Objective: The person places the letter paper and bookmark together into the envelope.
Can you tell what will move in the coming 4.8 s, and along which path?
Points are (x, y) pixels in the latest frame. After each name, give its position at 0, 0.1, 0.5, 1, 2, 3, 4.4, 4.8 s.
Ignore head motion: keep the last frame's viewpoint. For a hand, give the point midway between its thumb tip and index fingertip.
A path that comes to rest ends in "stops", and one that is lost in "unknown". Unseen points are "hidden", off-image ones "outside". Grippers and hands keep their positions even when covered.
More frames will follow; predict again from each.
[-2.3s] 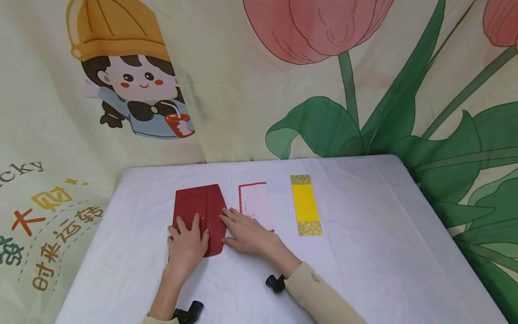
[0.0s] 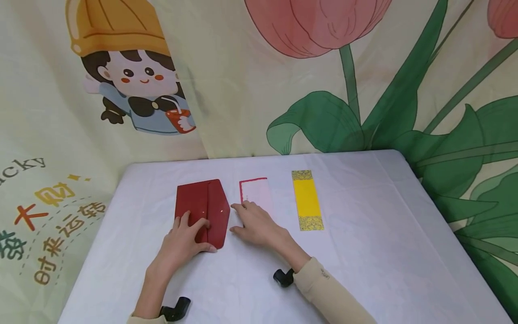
white letter paper with red border: (256, 198) (256, 198) (256, 198) (256, 205) (256, 204) (244, 203) (223, 206) (223, 206)
right hand: (220, 217) (225, 214) (237, 208) (247, 205) (254, 203) (244, 203) (223, 207) (222, 207)

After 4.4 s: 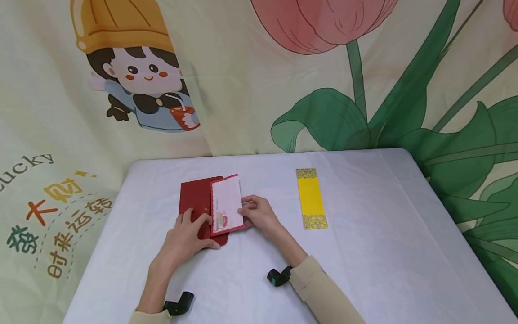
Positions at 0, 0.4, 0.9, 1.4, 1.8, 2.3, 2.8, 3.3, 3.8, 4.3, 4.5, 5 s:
white letter paper with red border: (227, 204) (226, 205) (223, 206) (220, 207) (218, 207) (216, 207) (214, 207) (212, 208) (210, 207) (210, 206) (210, 206) hidden
right hand: (227, 205) (226, 205) (222, 205) (217, 208) (214, 207) (209, 209) (205, 211) (201, 211) (200, 212) (201, 212) (205, 212) (223, 210)

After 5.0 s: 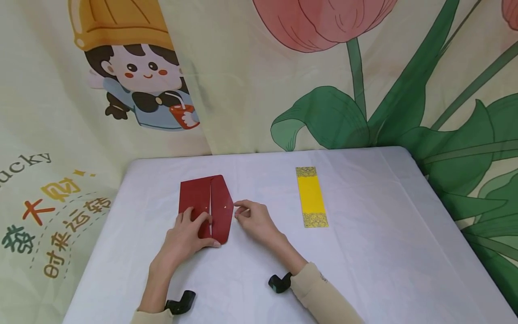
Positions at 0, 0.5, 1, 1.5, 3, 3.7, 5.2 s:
yellow bookmark with patterned ends: (311, 196) (311, 196) (311, 196) (311, 196) (309, 197) (294, 198) (262, 203)
right hand: (223, 209) (247, 205) (268, 200) (284, 198) (303, 195) (290, 196) (258, 200)

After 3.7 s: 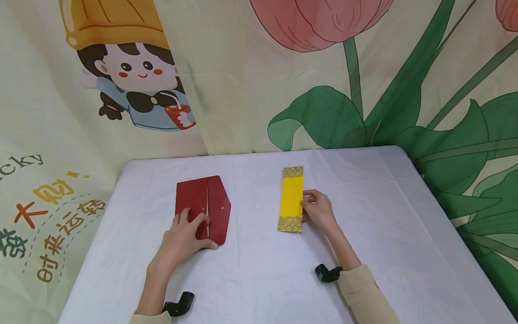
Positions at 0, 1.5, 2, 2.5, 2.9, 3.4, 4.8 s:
yellow bookmark with patterned ends: (291, 198) (260, 204) (249, 204) (240, 203) (233, 204) (227, 207) (217, 209)
right hand: (287, 196) (256, 200) (245, 200) (236, 199) (229, 199) (223, 203) (212, 206)

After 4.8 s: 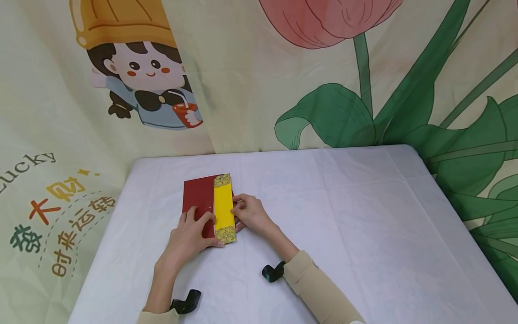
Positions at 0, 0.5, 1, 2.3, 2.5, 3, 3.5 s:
right hand: (218, 204) (219, 206) (215, 207) (208, 208) stops

